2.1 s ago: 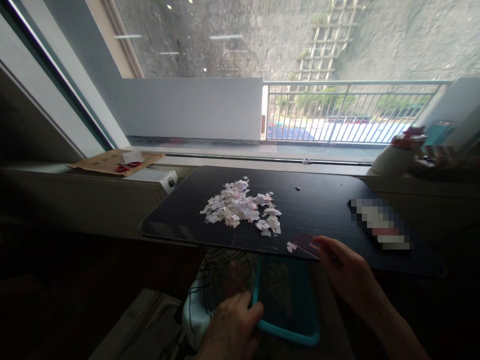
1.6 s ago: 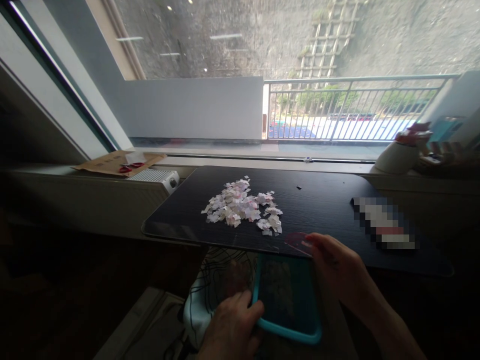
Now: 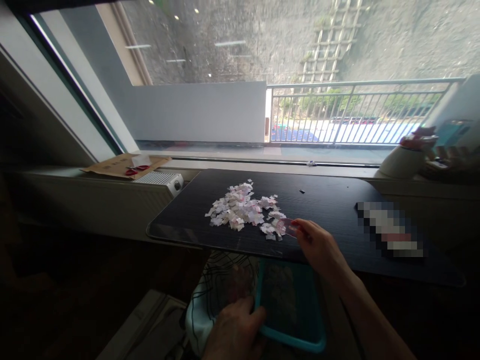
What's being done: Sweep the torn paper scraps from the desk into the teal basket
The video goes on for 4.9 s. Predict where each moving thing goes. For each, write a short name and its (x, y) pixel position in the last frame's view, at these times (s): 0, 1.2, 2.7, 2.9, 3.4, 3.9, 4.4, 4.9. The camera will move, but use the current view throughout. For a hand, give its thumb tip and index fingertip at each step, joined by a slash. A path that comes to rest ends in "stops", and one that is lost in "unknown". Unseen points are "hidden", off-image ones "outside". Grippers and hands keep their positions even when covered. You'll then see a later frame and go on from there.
translucent pink protractor: (289, 228) (284, 245) (278, 241) (276, 240) (273, 250) (276, 243) (268, 247) (261, 249)
right hand: (303, 232)/(294, 223) (302, 247)/(292, 240) (292, 241)/(284, 234) (289, 243)/(280, 235) (290, 254)/(281, 246) (288, 255)/(279, 245) (282, 253)/(272, 244) (274, 258)/(264, 251)

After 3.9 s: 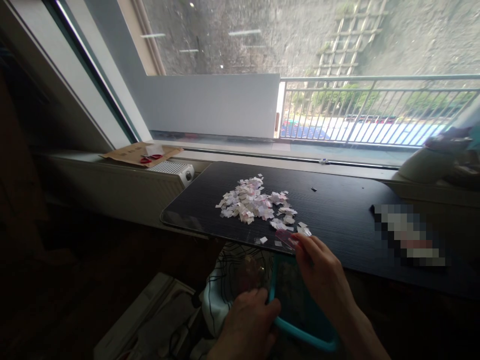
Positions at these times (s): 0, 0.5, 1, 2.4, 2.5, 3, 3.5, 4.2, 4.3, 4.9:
translucent pink protractor: (286, 239) (278, 242) (271, 243) (321, 241) (321, 239) (329, 236) (327, 245) (324, 236) (324, 241) (326, 244)
teal plastic basket: (299, 304) (296, 303) (293, 302) (291, 294) stops
left hand: (268, 330)/(274, 322) (265, 330)/(271, 321) (264, 328)/(270, 318) (252, 319)/(262, 313) (253, 321)/(263, 314) (253, 319)/(263, 313) stops
right hand: (299, 251)/(289, 241) (293, 249)/(282, 239) (284, 253)/(273, 245) (338, 253)/(328, 243) (339, 250)/(330, 241) (342, 241)/(334, 231) (338, 247)/(328, 237) (338, 241)/(328, 232) (339, 245)/(329, 236) (339, 248)/(330, 239)

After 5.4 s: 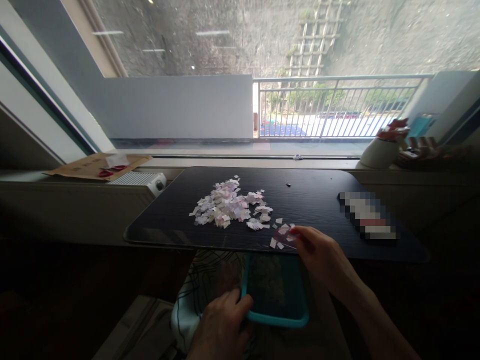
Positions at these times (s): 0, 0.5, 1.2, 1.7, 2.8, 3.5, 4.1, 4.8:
translucent pink protractor: (285, 237) (291, 239) (301, 238) (298, 236) (293, 248) (294, 247) (310, 234) (313, 218)
right hand: (301, 239)/(292, 232) (303, 242)/(295, 235) (313, 243)/(305, 235) (308, 237)/(301, 230) (307, 251)/(297, 246) (312, 251)/(301, 247) (322, 241)/(315, 233) (322, 220)/(322, 209)

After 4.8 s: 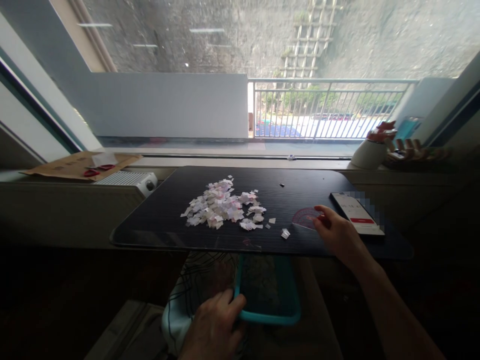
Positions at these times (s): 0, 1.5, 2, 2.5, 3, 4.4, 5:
translucent pink protractor: (306, 218) (294, 228) (294, 228) (294, 228) (294, 228) (294, 227) (301, 241)
right hand: (315, 219)/(315, 209) (285, 220)/(288, 223) (287, 220)/(284, 221) (284, 220)/(283, 218) (284, 219)/(286, 221) (298, 218)/(292, 210) (323, 255)/(310, 242)

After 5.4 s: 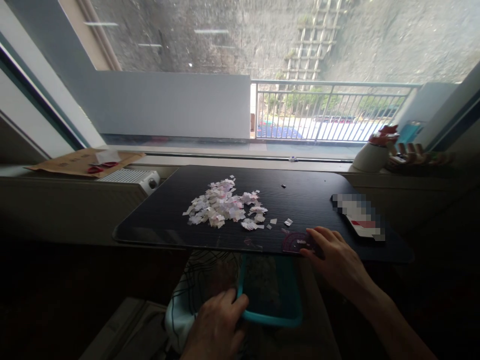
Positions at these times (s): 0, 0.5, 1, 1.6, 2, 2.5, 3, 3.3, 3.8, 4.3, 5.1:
translucent pink protractor: (296, 243) (298, 232) (270, 236) (250, 246) (244, 260) (281, 235) (281, 281) (281, 234) (272, 231) (244, 257) (272, 270)
left hand: (234, 323)/(245, 315) (236, 322)/(245, 315) (238, 324)/(245, 316) (242, 325)/(249, 315) (247, 327)/(253, 315) (236, 323)/(244, 314) stops
right hand: (307, 248)/(306, 233) (307, 235)/(306, 232) (279, 242)/(274, 241) (259, 248)/(256, 249) (260, 263)/(254, 261) (288, 241)/(283, 238) (294, 284)/(282, 278) (293, 242)/(288, 237) (282, 236)/(277, 234) (258, 262)/(250, 261) (288, 273)/(279, 273)

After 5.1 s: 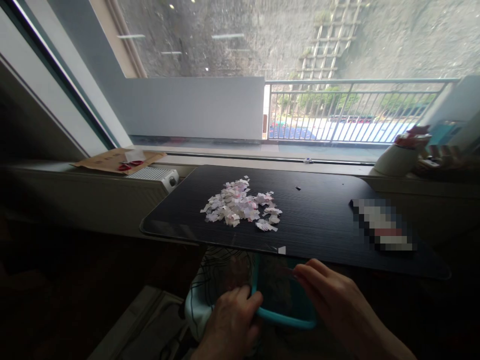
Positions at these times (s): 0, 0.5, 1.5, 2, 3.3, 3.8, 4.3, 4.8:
translucent pink protractor: (287, 271) (294, 261) (293, 231) (291, 238) (302, 240) (286, 239) (288, 238) (274, 238)
right hand: (305, 275)/(294, 274) (309, 266)/(300, 263) (302, 232)/(299, 235) (301, 235)/(299, 238) (310, 238)/(307, 241) (298, 236)/(293, 239) (300, 238)/(297, 240) (286, 237)/(283, 239)

